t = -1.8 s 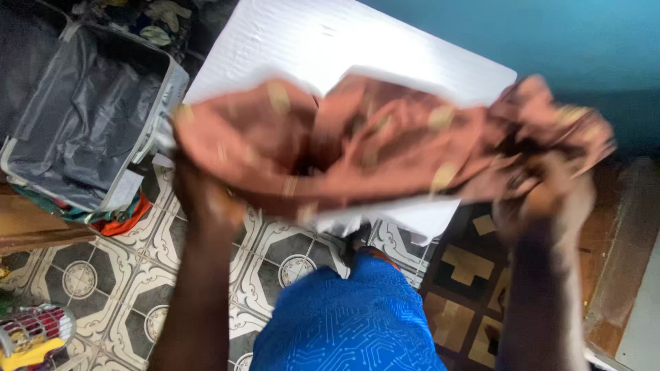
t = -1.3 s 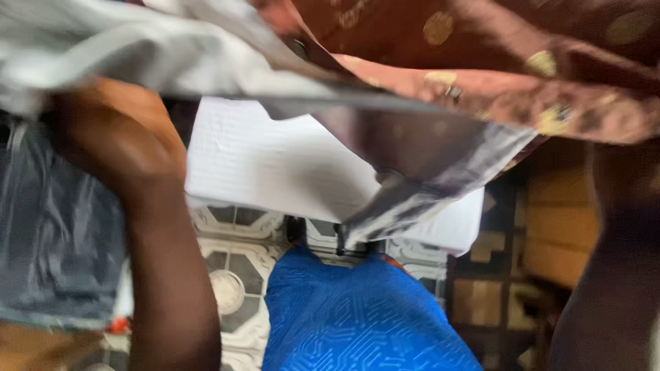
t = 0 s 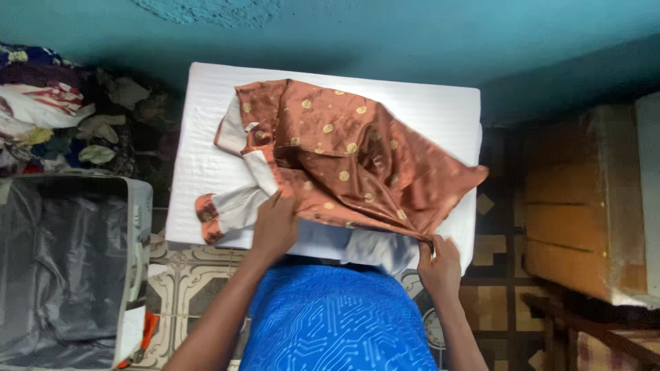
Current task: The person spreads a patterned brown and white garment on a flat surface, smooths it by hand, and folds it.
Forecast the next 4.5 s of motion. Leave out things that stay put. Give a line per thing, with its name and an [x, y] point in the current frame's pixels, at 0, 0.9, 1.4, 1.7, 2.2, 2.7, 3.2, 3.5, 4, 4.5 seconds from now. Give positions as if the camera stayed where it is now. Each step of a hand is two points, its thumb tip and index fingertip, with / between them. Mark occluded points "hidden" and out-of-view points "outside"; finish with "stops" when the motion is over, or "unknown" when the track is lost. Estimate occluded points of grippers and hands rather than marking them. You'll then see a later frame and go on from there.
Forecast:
brown and white patterned shirt: [335, 160] [297, 177] [295, 197] [295, 196] [238, 161] [184, 126] [251, 171] [249, 185] [274, 175] [275, 180]
left hand: [296, 217]/[294, 208] [341, 214]/[334, 171] [249, 216]/[256, 221] [309, 238]/[304, 226] [17, 119]/[123, 98] outside [143, 202]/[157, 185] [136, 229]/[154, 205] [199, 200]/[216, 195] [233, 217]/[220, 200]
right hand: [422, 244]/[424, 238] [348, 216]/[347, 198] [398, 222]/[396, 207] [370, 121]/[413, 89] [325, 212]/[319, 204] [327, 180]/[334, 142] [391, 206]/[386, 188] [428, 204]/[433, 203] [373, 225]/[381, 219] [299, 210]/[305, 193]

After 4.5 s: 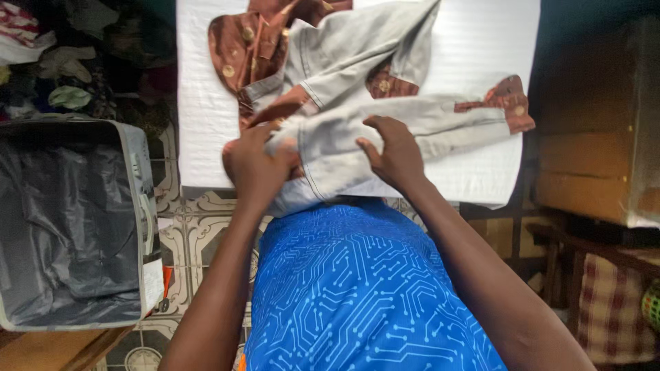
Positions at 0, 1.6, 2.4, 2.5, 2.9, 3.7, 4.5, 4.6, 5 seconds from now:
brown and white patterned shirt: [335, 103] [344, 3] [354, 87] [356, 89] [348, 96] [349, 101] [358, 106] [354, 107] [352, 112]
left hand: [286, 144]/[272, 124] outside [307, 157]/[303, 137] [345, 149]/[343, 131] [341, 172]/[330, 117] [339, 169]/[322, 168] [338, 178]/[316, 110] [341, 170]/[313, 119] [332, 103]/[341, 83]
right hand: [360, 139]/[367, 120] outside [447, 194]/[444, 174] [417, 175]/[419, 154] [384, 176]/[386, 140] [388, 175]/[406, 181] [409, 189]/[435, 185] [410, 180]/[438, 181] [457, 142]/[457, 107]

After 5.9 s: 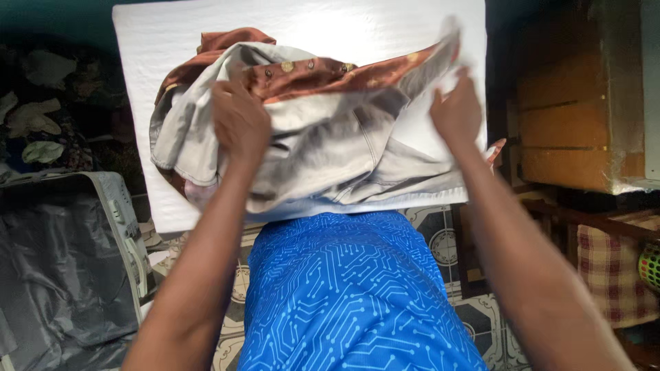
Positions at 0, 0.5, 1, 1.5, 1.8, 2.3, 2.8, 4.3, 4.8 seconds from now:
brown and white patterned shirt: [304, 124] [310, 117] [294, 122] [286, 119] [310, 123] [306, 125] [305, 125] [302, 130] [303, 131]
left hand: [255, 95]/[235, 83] [315, 139]/[300, 110] [221, 115]/[204, 86] [332, 194]/[325, 181] [328, 197]/[319, 191] [336, 164]/[335, 157] [306, 200]/[300, 134] [288, 182]/[277, 172] [285, 180]/[281, 172]
right hand: [434, 90]/[454, 66] [369, 188]/[353, 175] [400, 143]/[401, 137] [364, 121]/[370, 118] [438, 121]/[442, 113] [412, 135]/[421, 117] [382, 177]/[404, 113] [420, 168]/[431, 160] [441, 155]/[445, 153]

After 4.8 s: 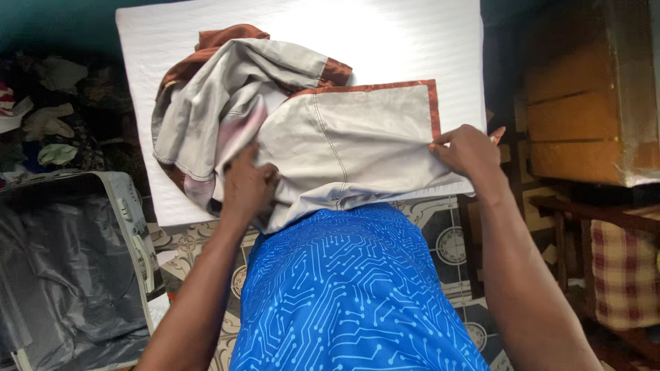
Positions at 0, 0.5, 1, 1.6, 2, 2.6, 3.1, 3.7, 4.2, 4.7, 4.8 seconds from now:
brown and white patterned shirt: [294, 129] [289, 113] [285, 113] [292, 112] [296, 117] [291, 160] [281, 116] [283, 123] [275, 128] [258, 139] [260, 136]
left hand: [277, 177]/[273, 170] [233, 74]/[218, 57] [296, 201]/[264, 161] [275, 201]/[269, 162] [222, 184]/[216, 165] [112, 180]/[110, 173] [300, 157]/[289, 122] [291, 193]/[263, 125] [208, 177]/[227, 151] [303, 174]/[299, 139] [312, 181]/[309, 147]
right hand: [433, 148]/[438, 147] [416, 54]/[430, 26] [369, 197]/[377, 150] [380, 198]/[381, 155] [449, 178]/[442, 158] [516, 138]/[509, 128] [362, 139]/[369, 108] [369, 168]/[377, 122] [383, 177]/[386, 161] [413, 123]/[415, 111] [403, 130]/[411, 107]

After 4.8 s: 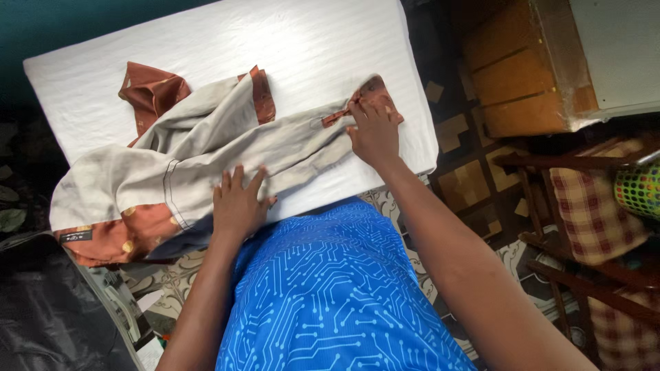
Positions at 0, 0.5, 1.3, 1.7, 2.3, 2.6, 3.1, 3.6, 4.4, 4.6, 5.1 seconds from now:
brown and white patterned shirt: [206, 165] [211, 165] [204, 160] [164, 176] [161, 173] [149, 180] [143, 178] [162, 180] [222, 178] [224, 182] [200, 174]
left hand: [271, 198]/[261, 165] [268, 193]/[258, 179] [308, 144]/[306, 143] [261, 168]/[266, 168] [218, 174]/[232, 172] [183, 173]/[200, 168] [163, 184]/[184, 164] [206, 177]/[226, 162] [130, 233]/[89, 245] [157, 234]/[139, 242] [78, 234]/[67, 239]
right hand: [351, 128]/[352, 105] [346, 129]/[353, 114] [319, 161]/[313, 136] [277, 173]/[278, 166] [269, 181]/[262, 161] [277, 197]/[284, 190] [280, 242]/[275, 226] [268, 193]/[268, 180] [405, 125]/[413, 119] [361, 136]/[370, 121] [315, 171]/[317, 166]

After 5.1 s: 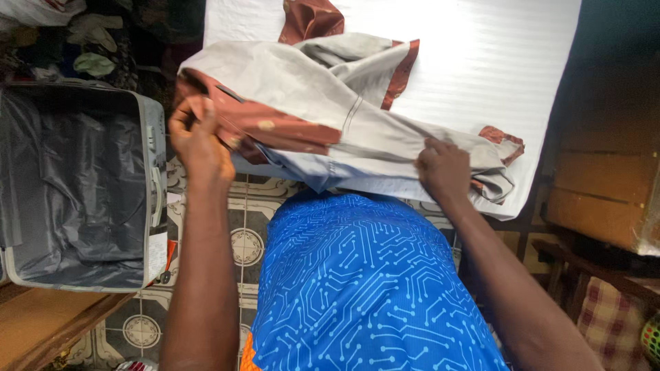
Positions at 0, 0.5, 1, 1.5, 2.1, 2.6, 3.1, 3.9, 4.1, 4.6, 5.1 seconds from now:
brown and white patterned shirt: [330, 108] [332, 106] [326, 101] [289, 111] [285, 122] [271, 97] [357, 112] [353, 88] [361, 82] [366, 91] [369, 92]
left hand: [212, 103]/[197, 101] [269, 138]/[266, 134] [292, 145]/[255, 118] [130, 132]/[168, 106] [115, 146]/[165, 109] [94, 68]/[128, 39] [205, 108]/[216, 83] [235, 52]/[223, 54] [277, 73]/[249, 63] [318, 106]/[325, 90] [350, 126]/[338, 119]
right hand: [416, 162]/[420, 158] [455, 165]/[466, 156] [409, 132]/[411, 124] [380, 128]/[403, 123] [380, 120]/[400, 117] [409, 103]/[410, 94] [560, 179]/[554, 162] [523, 142]/[519, 142] [512, 141]/[514, 142] [455, 129]/[455, 106] [436, 140]/[444, 121]

